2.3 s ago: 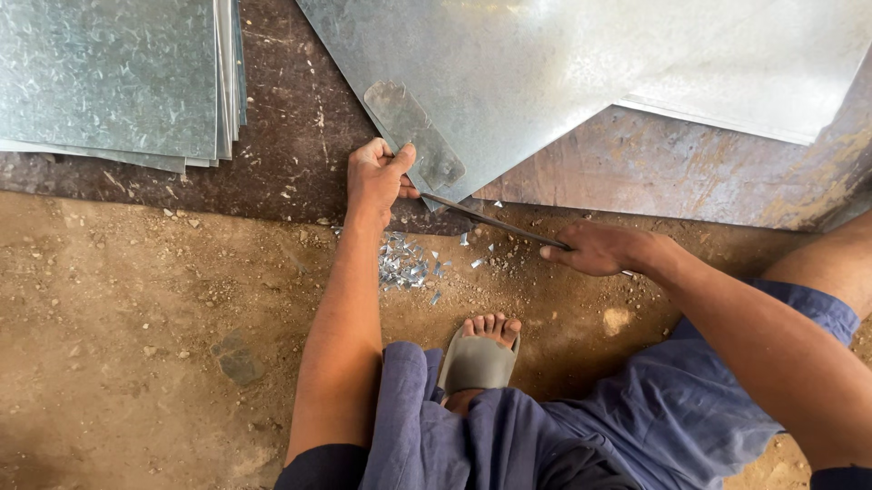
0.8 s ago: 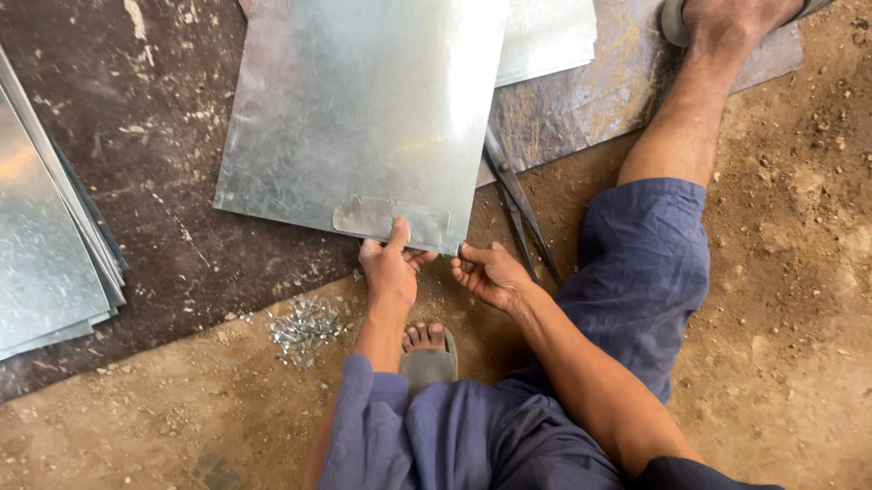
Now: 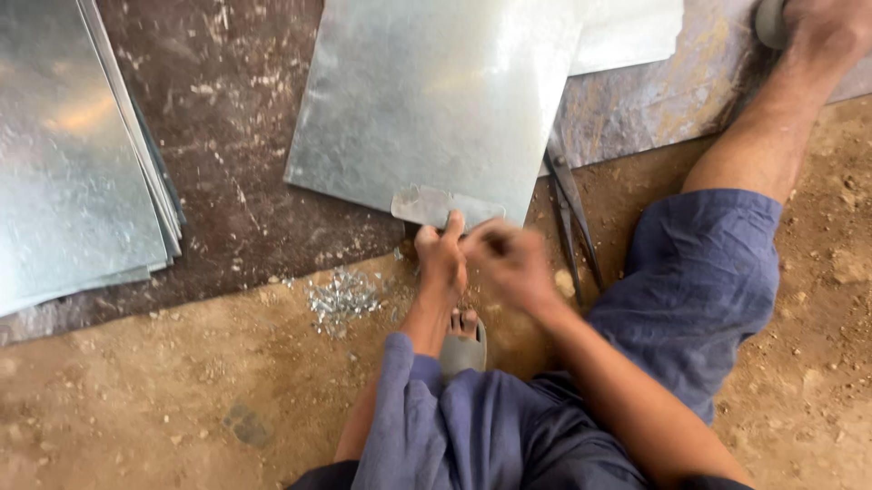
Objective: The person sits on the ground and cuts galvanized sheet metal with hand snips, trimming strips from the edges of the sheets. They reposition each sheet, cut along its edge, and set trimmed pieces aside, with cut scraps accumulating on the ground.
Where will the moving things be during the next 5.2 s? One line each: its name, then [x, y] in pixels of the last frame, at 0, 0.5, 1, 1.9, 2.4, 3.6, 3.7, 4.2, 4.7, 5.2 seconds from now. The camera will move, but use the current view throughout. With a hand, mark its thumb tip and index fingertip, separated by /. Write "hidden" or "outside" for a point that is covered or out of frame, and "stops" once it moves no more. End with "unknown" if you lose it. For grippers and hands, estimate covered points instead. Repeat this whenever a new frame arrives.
small notched metal template: [447, 210] [449, 239] [463, 257] [463, 257] [456, 224] [473, 178] [473, 178] [472, 178] [469, 178] [466, 173]
galvanized metal sheet: [439, 75] [443, 63] [485, 35] [366, 60] [364, 73] stops
left hand: [454, 206]/[446, 220] [457, 237]/[466, 238] [443, 214]/[431, 182] [470, 206]/[489, 221] [459, 235]/[470, 226] [464, 215]/[471, 193] stops
right hand: [472, 251]/[469, 246] [519, 214]/[515, 213] [569, 187]/[566, 171] [512, 171]/[506, 177] [501, 199]/[503, 181] [498, 202]/[500, 190] [498, 202]/[500, 190] [498, 202]/[500, 189] [499, 202]/[503, 186] [500, 189]/[503, 191]

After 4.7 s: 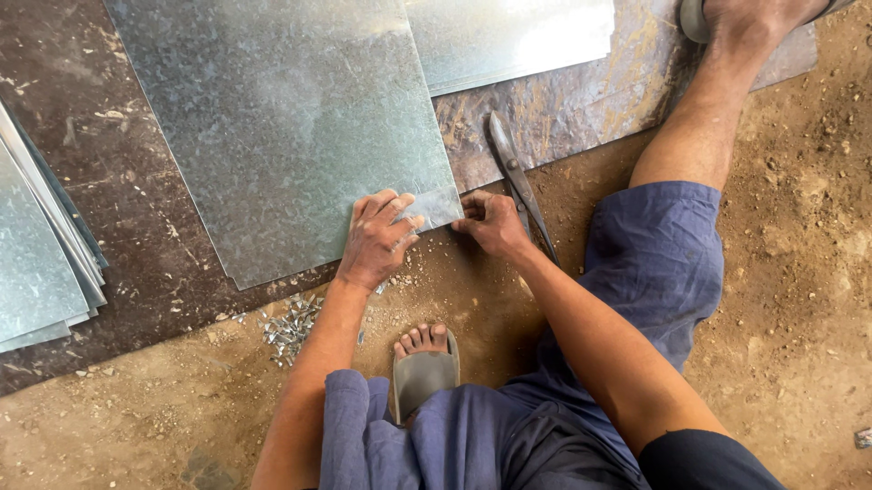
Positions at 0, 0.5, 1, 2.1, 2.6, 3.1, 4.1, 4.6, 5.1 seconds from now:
long dark metal hand snips: [519, 184] [519, 184] [519, 184] [513, 254] [494, 267] [495, 265] [491, 263] [506, 260] [425, 268]
small notched metal template: [414, 214] [411, 210] [407, 216] [418, 211] [415, 213] [415, 213] [389, 202] [283, 218] [214, 220]
galvanized metal sheet: [286, 106] [286, 106] [284, 101] [283, 102] [281, 108] [278, 108] [280, 109] [185, 95] [275, 99]
left hand: [416, 239]/[420, 222] [421, 237]/[421, 221] [426, 216]/[423, 206] [437, 204]/[441, 194] [441, 206]/[446, 205] [439, 210]/[442, 204] [401, 200]/[434, 192] [342, 216]/[341, 192] [251, 216]/[252, 232]
right hand: [451, 223]/[453, 206] [451, 210]/[454, 211] [457, 210]/[461, 213] [506, 297]/[500, 313] [497, 317]/[497, 326] [500, 311]/[518, 335] [489, 302]/[500, 320] [509, 311]/[497, 304] [471, 292]/[480, 287]

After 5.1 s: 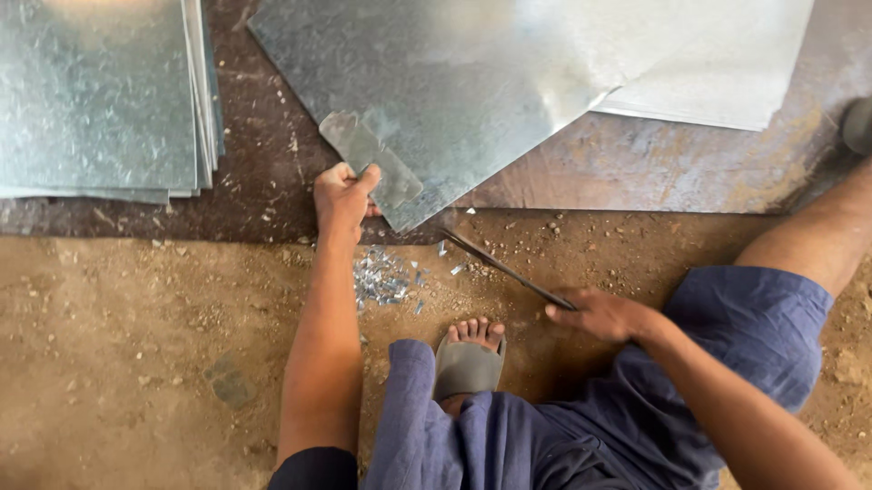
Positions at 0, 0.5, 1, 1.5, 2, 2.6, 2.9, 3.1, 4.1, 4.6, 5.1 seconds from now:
long dark metal hand snips: [511, 272] [477, 252] [473, 252] [472, 248] [507, 292] [648, 225] stops
small notched metal template: [371, 158] [374, 158] [374, 157] [373, 158] [368, 160] [457, 213] [469, 219] [470, 221] [470, 221] [420, 262] [440, 271]
galvanized metal sheet: [436, 68] [433, 85] [432, 89] [432, 91] [434, 75] [511, 87] [513, 93] [511, 101] [519, 92] [525, 76] [622, 65]
left hand: [376, 165]/[370, 180] [377, 167]/[368, 183] [376, 167]/[369, 182] [376, 168]/[365, 185] [375, 167]/[363, 183] [474, 224]/[471, 220] [485, 231]/[482, 227] [488, 231]/[485, 225] [486, 233]/[476, 217] [433, 279]/[433, 294] [434, 199]/[438, 207]
right hand: [547, 311]/[549, 309] [507, 279]/[517, 276] [506, 279]/[519, 280] [504, 271]/[526, 277] [526, 320]/[528, 330] [571, 275]/[548, 282] [542, 275]/[531, 278] [539, 273]/[534, 275] [480, 275]/[486, 256] [524, 260]/[519, 266] [660, 278]/[650, 276]

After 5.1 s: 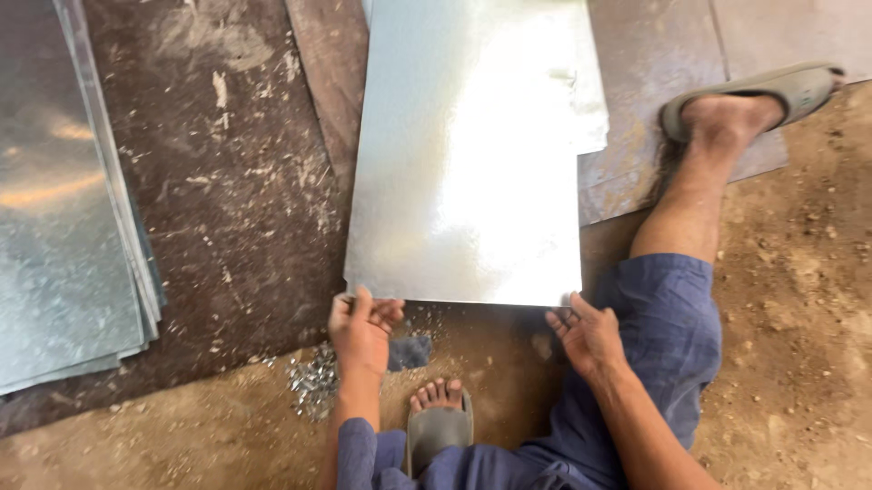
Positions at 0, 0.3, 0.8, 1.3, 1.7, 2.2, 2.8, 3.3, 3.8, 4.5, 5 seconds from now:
small notched metal template: [402, 354] [402, 354] [402, 354] [402, 354] [402, 354] [402, 354] [402, 354] [402, 354] [417, 344] [449, 270] [441, 280]
galvanized metal sheet: [470, 143] [492, 141] [495, 32] [524, 126] stops
galvanized metal sheet: [57, 204] [57, 204] [57, 204] [57, 204] outside outside [82, 253] [265, 140] [347, 185] stops
left hand: [357, 288]/[364, 294] [423, 302]/[423, 307] [422, 146]/[424, 157] [195, 307]/[194, 312] [61, 335]/[65, 343] [121, 264]/[138, 289] [251, 333]/[257, 326] [364, 295]/[352, 275] [427, 343]/[423, 331] [438, 265]/[444, 247] [438, 302]/[444, 282]
right hand: [572, 294]/[567, 294] [549, 298]/[546, 299] [557, 118]/[571, 122] [528, 323]/[525, 327] [516, 323]/[518, 329] unknown

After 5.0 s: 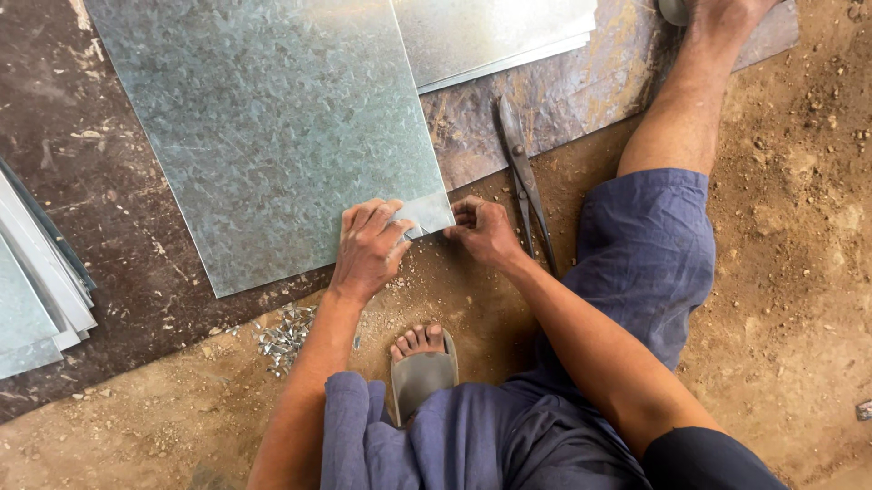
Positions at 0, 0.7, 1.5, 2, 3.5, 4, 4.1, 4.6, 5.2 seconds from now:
long dark metal hand snips: [523, 174] [523, 174] [523, 174] [527, 181] [505, 251] [494, 260] stops
small notched metal template: [411, 218] [411, 218] [399, 223] [403, 223] [413, 212] [415, 208] [415, 208] [416, 209] [402, 201]
left hand: [409, 246]/[411, 224] [406, 246]/[410, 226] [454, 247]/[455, 242] [426, 222]/[423, 213] [437, 208]/[440, 202] [443, 205]/[448, 201] [444, 205]/[448, 203] [444, 206]/[448, 203] [418, 198]/[441, 196]
right hand: [440, 227]/[440, 209] [442, 227]/[441, 209] [446, 217]/[453, 220] [521, 228]/[548, 227] [501, 295]/[491, 303] [497, 309]/[501, 322] [496, 307]/[504, 322] [497, 303]/[520, 327] [488, 292]/[502, 314]

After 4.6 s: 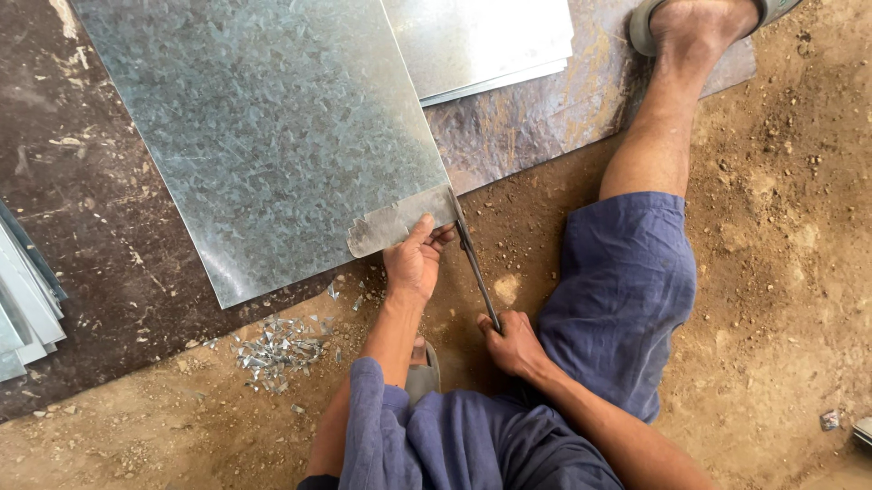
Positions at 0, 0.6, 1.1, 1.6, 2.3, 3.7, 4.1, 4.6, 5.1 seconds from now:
long dark metal hand snips: [476, 269] [473, 269] [476, 278] [470, 256] [386, 272] [492, 189] [499, 187] stops
small notched metal template: [401, 222] [387, 215] [384, 215] [246, 242] [219, 231] [233, 234] [345, 234] stops
galvanized metal sheet: [268, 122] [268, 126] [266, 126] [228, 119] [244, 152] [247, 115] [315, 113] [317, 116] [314, 125]
left hand: [429, 219]/[432, 216] [403, 211]/[425, 209] [404, 210]/[414, 207] [283, 249]/[264, 225] [223, 242]/[231, 265] [250, 241]/[250, 246] [360, 240]/[359, 240] stops
right hand: [479, 315]/[502, 339] [471, 304]/[485, 326] [481, 321]/[466, 325] [485, 302]/[474, 294] [408, 284]/[431, 284] [486, 236]/[484, 243] [434, 253]/[434, 258] [435, 256]/[434, 253] [452, 252]/[448, 254]

